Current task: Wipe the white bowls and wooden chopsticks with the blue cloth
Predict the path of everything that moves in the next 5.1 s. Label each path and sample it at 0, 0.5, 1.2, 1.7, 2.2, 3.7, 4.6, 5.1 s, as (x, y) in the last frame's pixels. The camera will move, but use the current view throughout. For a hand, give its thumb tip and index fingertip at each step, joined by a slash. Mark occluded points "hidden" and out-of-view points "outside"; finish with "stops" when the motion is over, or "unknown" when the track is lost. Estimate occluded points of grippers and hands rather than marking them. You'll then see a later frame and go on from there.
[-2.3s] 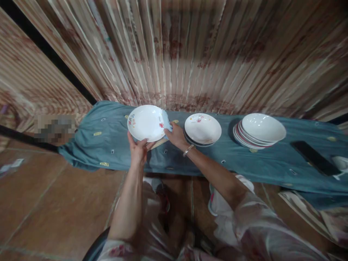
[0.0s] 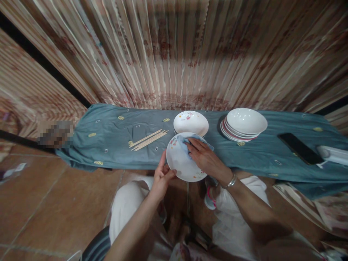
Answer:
white bowl with floral pattern: (189, 157) (180, 148) (194, 158) (192, 159) (187, 154) (189, 152) (182, 148) (177, 144)
light blue cloth: (193, 143) (182, 149) (173, 154) (190, 137) (194, 138) (177, 156) (188, 142) (176, 154)
left hand: (177, 170)/(166, 151) (172, 163)/(158, 146) (181, 170)/(172, 150) (181, 170)/(171, 150) (177, 166)/(165, 147) (180, 166)/(167, 147) (176, 162)/(161, 145) (171, 159)/(153, 143)
right hand: (191, 154)/(184, 144) (186, 160)/(181, 156) (183, 165)/(172, 159) (193, 150)/(185, 141) (198, 150)/(192, 141) (182, 166)/(172, 156) (191, 154)/(187, 143) (184, 165)/(176, 158)

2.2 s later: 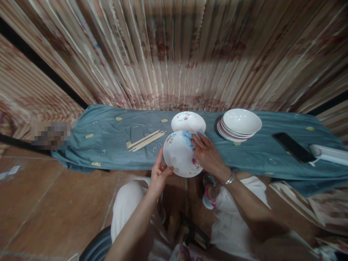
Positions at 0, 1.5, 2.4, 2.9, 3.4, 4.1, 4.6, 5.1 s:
white bowl with floral pattern: (184, 154) (187, 152) (180, 149) (174, 144) (177, 145) (184, 149) (178, 146) (176, 145)
light blue cloth: (191, 138) (174, 157) (186, 143) (174, 155) (170, 157) (176, 146) (179, 145) (170, 156)
left hand: (175, 166)/(163, 147) (178, 166)/(165, 148) (174, 162)/(159, 145) (169, 159)/(151, 144) (171, 161)/(156, 144) (177, 163)/(163, 145) (173, 161)/(156, 145) (170, 160)/(154, 143)
right hand: (196, 150)/(189, 141) (180, 166)/(170, 157) (189, 154)/(185, 144) (182, 165)/(173, 158) (178, 168)/(168, 161) (180, 155)/(172, 144) (185, 157)/(179, 146) (181, 165)/(169, 160)

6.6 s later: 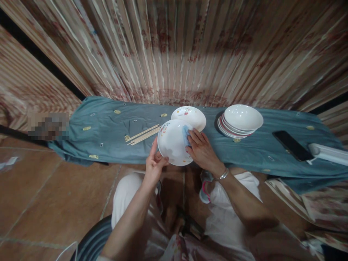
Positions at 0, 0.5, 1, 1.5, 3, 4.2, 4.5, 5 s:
white bowl with floral pattern: (177, 143) (174, 137) (176, 138) (174, 138) (200, 166) (199, 161) (194, 158) (194, 158)
light blue cloth: (186, 136) (176, 145) (166, 151) (170, 151) (219, 158) (211, 133) (207, 148) (202, 148)
left hand: (171, 156)/(155, 139) (167, 153)/(151, 136) (169, 155)/(154, 136) (166, 154)/(150, 137) (185, 165)/(197, 169) (199, 166)/(197, 164) (195, 163)/(194, 159) (195, 161)/(194, 159)
right hand: (187, 147)/(186, 137) (176, 162)/(174, 151) (171, 164)/(163, 151) (178, 163)/(168, 155) (212, 155)/(211, 152) (215, 137)/(210, 127) (184, 165)/(178, 148) (205, 144)/(198, 134)

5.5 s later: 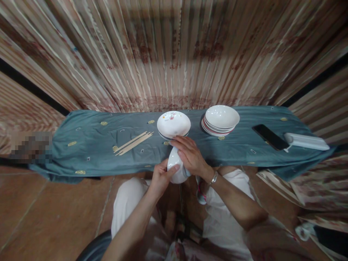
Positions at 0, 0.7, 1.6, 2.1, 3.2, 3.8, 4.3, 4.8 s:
white bowl with floral pattern: (179, 163) (179, 163) (179, 160) (177, 158) (184, 169) (184, 168) (183, 167) (182, 166)
light blue cloth: (185, 161) (185, 157) (189, 160) (188, 161) (199, 164) (194, 160) (188, 162) (188, 163)
left hand: (180, 165)/(180, 163) (180, 165)/(179, 164) (180, 166)/(179, 165) (176, 164)/(176, 160) (175, 167)/(176, 174) (184, 171)/(182, 177) (185, 171)/(180, 180) (186, 172)/(178, 180)
right hand: (179, 152)/(170, 143) (177, 156)/(166, 146) (188, 142)/(180, 134) (190, 139)/(183, 138) (188, 141)/(185, 148) (187, 143)/(179, 143) (183, 148)/(173, 143) (184, 150)/(174, 142)

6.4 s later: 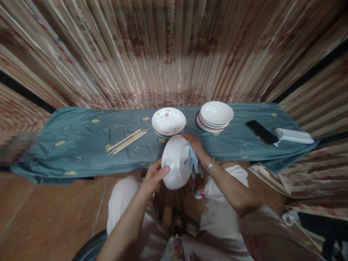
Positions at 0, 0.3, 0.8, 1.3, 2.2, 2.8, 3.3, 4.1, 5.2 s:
light blue cloth: hidden (194, 162) (184, 156) (179, 158) (183, 157) (182, 160) (185, 160) (191, 157) (182, 165)
left hand: (168, 168)/(174, 169) (173, 167)/(173, 171) (179, 168)/(174, 174) (178, 166)/(171, 173) (178, 167)/(169, 175) (179, 168)/(170, 176) (175, 166)/(169, 175) (176, 170)/(174, 166) (179, 169)/(177, 169)

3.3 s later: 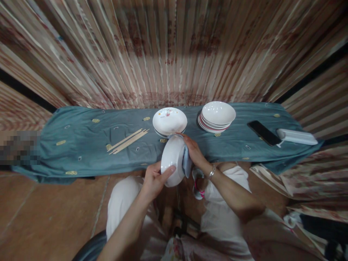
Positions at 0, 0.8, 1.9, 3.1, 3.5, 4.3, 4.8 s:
white bowl with floral pattern: (174, 160) (176, 159) (179, 167) (165, 152) (157, 148) (164, 151) (158, 148)
light blue cloth: (186, 161) (192, 158) (183, 166) (183, 153) (172, 150) (170, 148) (173, 150)
left hand: (176, 168)/(170, 176) (177, 171)/(175, 167) (180, 170)/(178, 170) (161, 157)/(161, 151) (155, 153)/(154, 145) (165, 158)/(165, 153) (159, 154)/(156, 146)
right hand: (185, 137)/(176, 134) (187, 134)/(185, 142) (175, 154)/(163, 144) (183, 143)/(178, 132) (175, 158)/(171, 140) (171, 156)/(168, 136) (175, 154)/(173, 136)

